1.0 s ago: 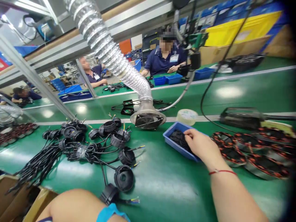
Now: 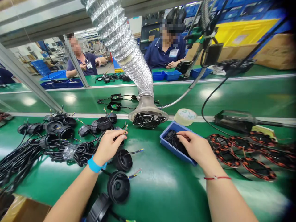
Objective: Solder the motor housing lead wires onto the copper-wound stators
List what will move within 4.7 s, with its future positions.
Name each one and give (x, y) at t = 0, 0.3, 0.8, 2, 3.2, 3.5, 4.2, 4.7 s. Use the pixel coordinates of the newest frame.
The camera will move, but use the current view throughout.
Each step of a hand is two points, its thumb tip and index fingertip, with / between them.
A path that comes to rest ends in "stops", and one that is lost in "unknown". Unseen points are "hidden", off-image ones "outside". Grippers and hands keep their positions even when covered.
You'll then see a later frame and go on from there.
black motor housing with lead wires: (117, 139) (116, 143) (113, 150) (115, 151) (114, 153) (113, 150) (112, 149) (111, 174)
small black heat-shrink sleeves: hidden hidden (135, 129) (131, 139) (132, 139) (128, 137) (124, 138) hidden
left hand: (125, 135)/(128, 136) (121, 135)/(124, 137) (124, 142)/(127, 150) (124, 143)/(126, 147) (126, 144)/(127, 151) (124, 142)/(128, 143) (123, 140)/(126, 142) (119, 187)/(129, 184)
right hand: (179, 136)/(176, 136) (179, 135)/(177, 136) (136, 130)/(135, 131) (133, 137)/(130, 140) (134, 137)/(131, 139) (135, 132)/(131, 128) (121, 142)/(120, 136) (169, 129)/(170, 130)

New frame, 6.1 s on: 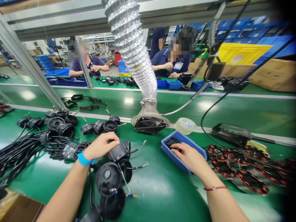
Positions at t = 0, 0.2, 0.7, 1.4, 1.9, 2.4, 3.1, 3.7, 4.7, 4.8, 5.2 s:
black motor housing with lead wires: (118, 152) (121, 160) (121, 157) (126, 154) stops
left hand: (120, 141)/(118, 146) (124, 155)/(133, 155) (127, 158)/(131, 156) (132, 151)/(135, 151) (133, 148)/(135, 152) (133, 149)/(133, 154) (133, 150)/(132, 153) stops
right hand: (172, 149)/(170, 148) (173, 147)/(170, 148) (174, 150)/(170, 150) (177, 144)/(175, 145) (141, 138)/(140, 138) (139, 140)/(138, 140) (140, 141)/(141, 140) (138, 141)/(139, 142) (172, 145)/(171, 149) (174, 144)/(174, 148) (172, 148)/(171, 151)

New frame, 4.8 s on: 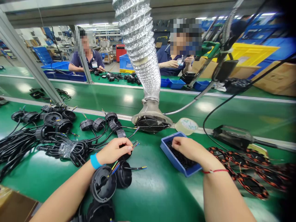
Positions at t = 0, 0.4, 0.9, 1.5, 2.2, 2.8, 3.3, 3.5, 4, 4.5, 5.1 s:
small black heat-shrink sleeve: hidden hidden (162, 138) (143, 142) (142, 146) (140, 151) (135, 148) (134, 148) (134, 150) (140, 160) (140, 160)
left hand: (132, 148)/(131, 152) (132, 148)/(130, 152) (133, 148)/(131, 153) (133, 149)/(132, 152) (133, 149)/(131, 152) (133, 149)/(131, 152) (133, 149)/(131, 152) (132, 152)/(133, 152) (132, 152)/(131, 153) (126, 140)/(130, 139) (118, 138)/(121, 129)
right hand: (175, 144)/(174, 149) (173, 148)/(171, 151) (163, 137)/(161, 140) (145, 141)/(142, 143) (145, 144)/(144, 149) (141, 149)/(143, 155) (135, 147)/(135, 143) (137, 145)/(137, 148) (135, 151)/(134, 145) (173, 151)/(171, 150) (171, 148)/(172, 153)

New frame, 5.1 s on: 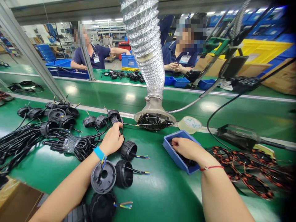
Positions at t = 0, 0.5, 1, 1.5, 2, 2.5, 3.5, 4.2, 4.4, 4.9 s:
black motor housing with lead wires: (118, 133) (123, 142) (124, 145) (124, 145) (124, 145) (124, 145) (126, 144) (122, 142) (122, 142) (128, 141)
small black heat-shrink sleeve: hidden (165, 138) (139, 142) (139, 142) (141, 142) (139, 142) hidden hidden hidden hidden
left hand: (121, 135)/(124, 126) (131, 138)/(135, 139) (135, 144)/(136, 150) (136, 145)/(136, 151) (136, 145)/(136, 151) (136, 145)/(136, 150) (128, 133)/(128, 136) (125, 132)/(125, 131) (124, 132)/(125, 131) (126, 130)/(125, 129)
right hand: (174, 146)/(175, 151) (166, 138)/(165, 141) (142, 143)/(137, 143) (140, 143)/(137, 143) (142, 143)/(139, 143) (142, 143)/(138, 144) (144, 153)/(141, 156) (135, 157)/(133, 157) (136, 156)/(132, 156) (137, 156)/(133, 150)

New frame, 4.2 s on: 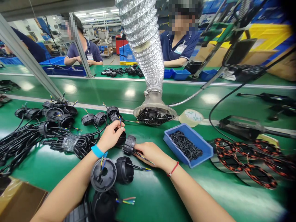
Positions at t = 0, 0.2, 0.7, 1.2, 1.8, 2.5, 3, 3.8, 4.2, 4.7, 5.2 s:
small black heat-shrink sleeve: hidden hidden hidden hidden hidden hidden (143, 143) (140, 137) (140, 136) (135, 138) hidden
left hand: (124, 128)/(124, 128) (124, 128)/(124, 127) (125, 126)/(124, 125) (126, 126)/(124, 124) (127, 128)/(125, 126) (127, 129)/(126, 127) (126, 128)/(126, 128) (134, 139)/(135, 142) (133, 138)/(134, 141) stops
right hand: (135, 152)/(133, 152) (136, 152)/(133, 152) (138, 152)/(133, 146) (137, 150)/(133, 146) (138, 149)/(133, 146) (134, 147)/(132, 144) (142, 144)/(141, 147) (145, 135)/(142, 135) (144, 135)/(142, 136) (137, 138)/(136, 139) (172, 132)/(173, 135)

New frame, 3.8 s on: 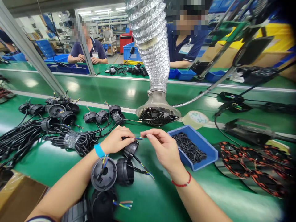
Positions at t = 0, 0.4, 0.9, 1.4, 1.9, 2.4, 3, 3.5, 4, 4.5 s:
small black heat-shrink sleeve: hidden hidden hidden hidden hidden hidden (181, 131) (141, 135) (139, 137) (135, 138)
right hand: (147, 134)/(144, 134) (147, 135)/(144, 136) (139, 137)/(138, 139) (175, 133)/(176, 136) (177, 143)/(177, 145) (181, 137)/(179, 140) (181, 131)/(178, 132) (146, 134)/(141, 134) (142, 136)/(140, 139) (135, 138)/(133, 137)

